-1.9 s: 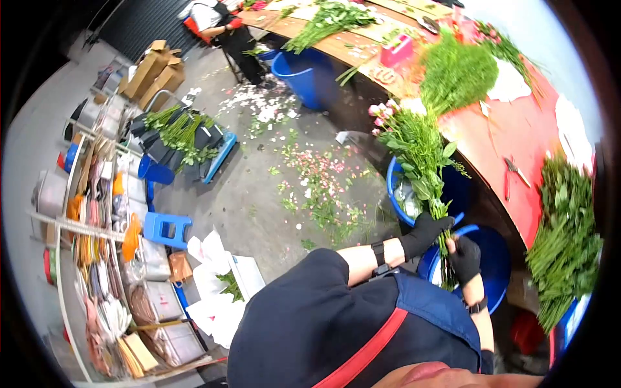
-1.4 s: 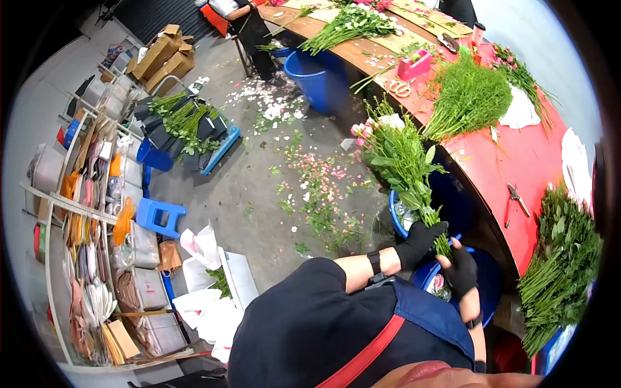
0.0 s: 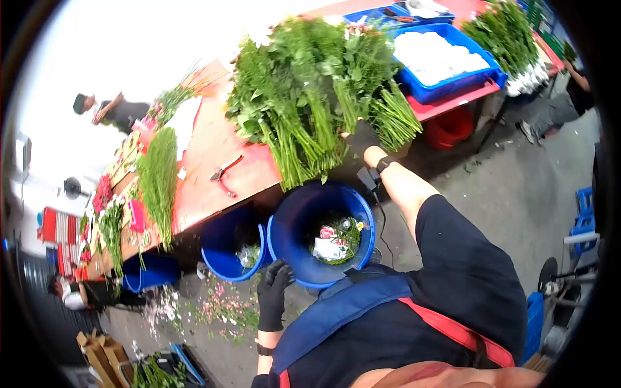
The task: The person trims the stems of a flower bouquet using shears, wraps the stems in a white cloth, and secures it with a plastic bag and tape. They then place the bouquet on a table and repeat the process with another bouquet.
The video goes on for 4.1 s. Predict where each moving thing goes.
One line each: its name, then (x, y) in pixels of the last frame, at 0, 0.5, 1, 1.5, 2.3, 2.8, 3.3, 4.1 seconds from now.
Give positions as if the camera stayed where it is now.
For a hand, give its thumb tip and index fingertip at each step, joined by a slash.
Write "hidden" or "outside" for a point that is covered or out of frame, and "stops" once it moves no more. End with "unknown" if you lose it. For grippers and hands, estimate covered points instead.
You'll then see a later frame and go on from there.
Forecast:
bouquet of pink roses and greenery: (330, 73) (312, 85) (312, 85) hidden hidden hidden hidden hidden
black work gloves: hidden (299, 290) (278, 297) (261, 301) (253, 286) (243, 304) (208, 347) (195, 198)
left hand: (283, 270)/(284, 262) (265, 294)/(276, 278) (221, 332)/(221, 326) (215, 356)/(216, 348) (231, 334)/(231, 330) (227, 351)/(230, 350) (201, 367)/(203, 367) (185, 350)/(186, 345)
right hand: (348, 131)/(362, 119) (283, 290)/(277, 285) (246, 299)/(248, 299) (221, 306)/(226, 304) (207, 329)/(212, 325) (219, 336)/(221, 333) (249, 257)/(252, 255) (164, 223)/(156, 224)

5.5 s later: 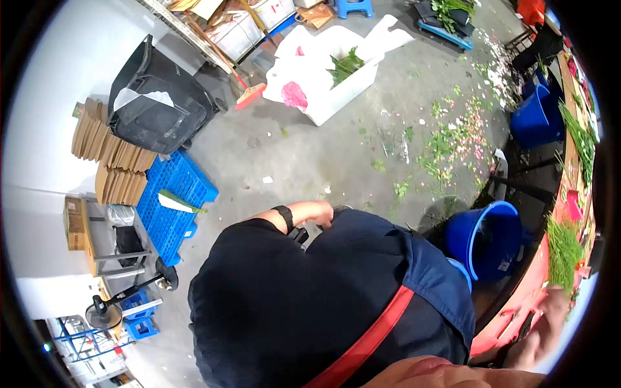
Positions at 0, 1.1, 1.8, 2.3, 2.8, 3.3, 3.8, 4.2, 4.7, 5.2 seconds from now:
left hand: (329, 229)/(326, 224) (336, 221)/(343, 214) (380, 385)/(381, 382) outside outside outside outside outside outside outside
right hand: (540, 327)/(547, 306) (231, 331)/(233, 330) (259, 372)/(260, 372) outside outside outside outside outside outside outside

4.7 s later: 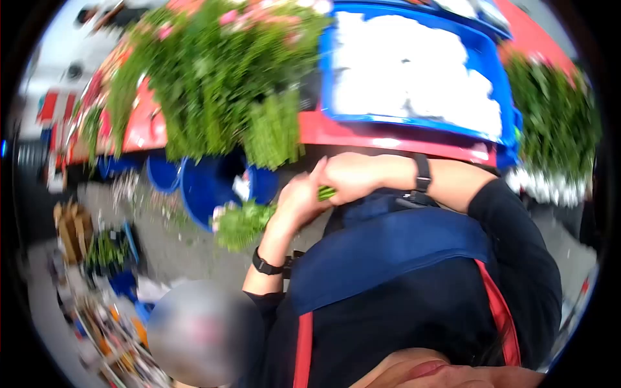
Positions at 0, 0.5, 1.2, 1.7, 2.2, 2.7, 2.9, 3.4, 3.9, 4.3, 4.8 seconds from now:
bouquet of pink roses and greenery: (254, 221) (378, 174) (355, 239) (341, 238) (386, 183) (452, 130) (473, 121) (493, 119) (467, 106) (473, 98) (460, 107)
white cloth: hidden hidden hidden hidden (421, 80) (460, 87) (457, 97) (466, 98) (454, 99) (454, 95) (453, 105)
left hand: (334, 199)/(326, 172) (383, 150)/(372, 162) (399, 171)/(384, 181) (363, 193)/(357, 196) (394, 146)/(383, 149) (438, 104)/(428, 103) (453, 94)/(444, 92) (470, 98)/(457, 92) (444, 89)/(439, 89) (449, 90)/(442, 92) (444, 98)/(435, 94)
right hand: (329, 206)/(331, 191) (490, 129)/(487, 129) (451, 107)/(450, 106) (428, 66)/(430, 69) (424, 70)/(422, 69) (467, 62)/(459, 63) (462, 84)/(452, 88) (468, 95)/(463, 97) (458, 94)/(450, 93) (455, 88)/(446, 87) (453, 86)/(445, 86)

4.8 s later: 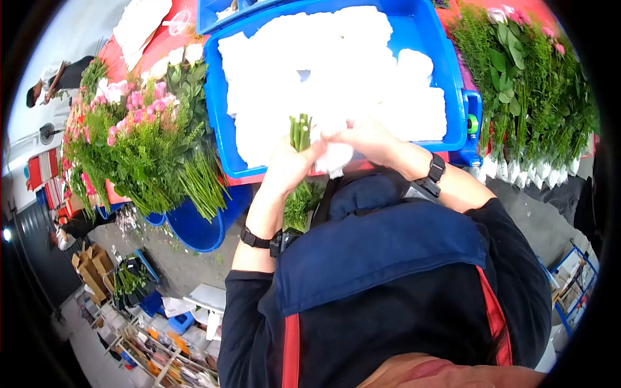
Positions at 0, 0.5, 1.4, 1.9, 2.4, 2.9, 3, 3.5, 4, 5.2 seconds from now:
bouquet of pink roses and greenery: (303, 196) (291, 210) (298, 212) (293, 202) (309, 197) (311, 204) (310, 205) (295, 206) (292, 212) (307, 205)
white cloth: (335, 150) (332, 115) (322, 116) (341, 102) (326, 105) (317, 115) (318, 118) (312, 114) (304, 119) (304, 116)
left hand: (322, 143)/(316, 134) (322, 142)/(319, 149) (305, 142)/(317, 155) (291, 130)/(307, 142) (317, 122)/(329, 135) (324, 133)/(332, 143) (322, 131)/(330, 142) (306, 136)/(309, 133) (296, 138)/(291, 139) (294, 123)/(319, 131)
right hand: (322, 135)/(319, 129) (345, 102)/(343, 88) (352, 89)/(351, 80) (406, 41)/(388, 39) (341, 97)/(341, 90) (326, 123)/(322, 91) (331, 118)/(330, 95) (353, 96)/(347, 95) (354, 90)/(343, 94) (308, 129)/(291, 96)

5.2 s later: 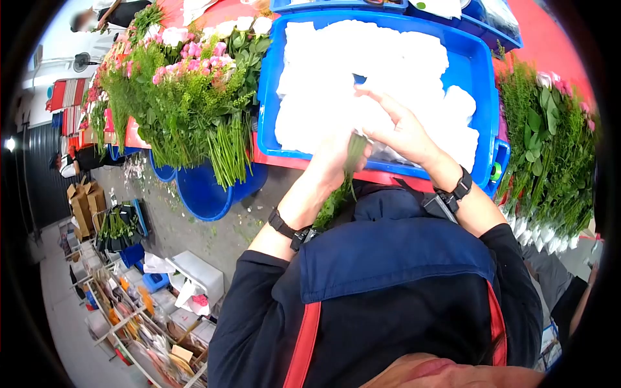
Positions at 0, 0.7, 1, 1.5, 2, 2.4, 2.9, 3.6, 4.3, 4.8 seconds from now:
bouquet of pink roses and greenery: (336, 197) (345, 192) (341, 183) (314, 189) (310, 190) (307, 190) (302, 202) (304, 214) (329, 240) (334, 225)
white cloth: (361, 114) (367, 115) (359, 107) (320, 114) (317, 116) (314, 122) (311, 129) (312, 138) (332, 163) (351, 151)
small clear plastic bag: hidden hidden outside outside outside outside (368, 80) (367, 108) (393, 155) (380, 186)
left hand: (348, 118)/(366, 134) (366, 125)/(376, 133) (361, 126)/(368, 130) (329, 127)/(335, 123) (322, 134)/(328, 132) (319, 137)/(325, 136) (315, 145)/(320, 144) (312, 151)/(318, 151) (336, 181)/(340, 174) (356, 167)/(358, 166)
right hand: (364, 126)/(358, 93) (357, 118)/(348, 118) (355, 114)/(342, 115) (428, 5)/outside (438, 7)/(437, 8) outside (396, 109)/(396, 102) (391, 100)/(388, 97) (408, 139)/(408, 136) (395, 152)/(393, 152)

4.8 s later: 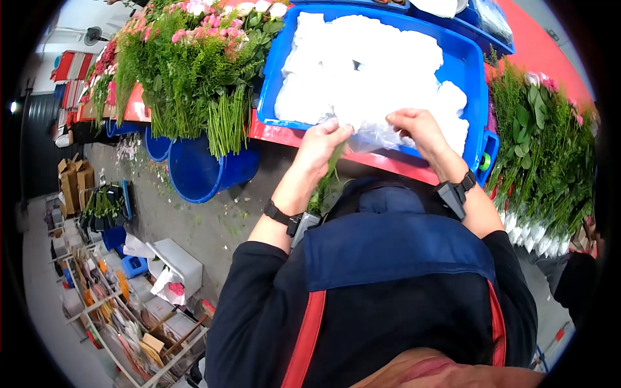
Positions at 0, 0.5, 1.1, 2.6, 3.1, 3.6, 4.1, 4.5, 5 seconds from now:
bouquet of pink roses and greenery: (325, 184) (271, 172) (233, 207) (371, 233) (394, 228) (400, 244) (333, 211) (273, 251) (279, 283)
white cloth: (347, 113) (272, 87) (297, 120) (460, 191) (489, 214) (499, 253) (460, 191) (403, 234) (338, 198)
small clear plastic bag: (374, 134) (318, 94) (258, 145) (474, 211) (499, 229) (504, 270) (451, 229) (385, 282) (320, 255)
strip of clear tape: hidden hidden hidden hidden hidden hidden (446, 217) (380, 230) (351, 205)
left hand: (351, 127)/(352, 129) (278, 102)/(282, 96) (299, 139)/(298, 133) (445, 215)/(436, 207) (469, 227)/(461, 225) (474, 262)/(467, 257) (432, 202)/(429, 197) (381, 252)/(373, 238) (336, 231)/(333, 228)
right hand: (388, 119)/(386, 121) (370, 76)/(369, 71) (300, 143)/(293, 138) (444, 231)/(443, 225) (472, 245)/(472, 244) (480, 225)/(482, 221) (452, 219)/(446, 222) (384, 217)/(371, 207) (355, 213)/(358, 212)

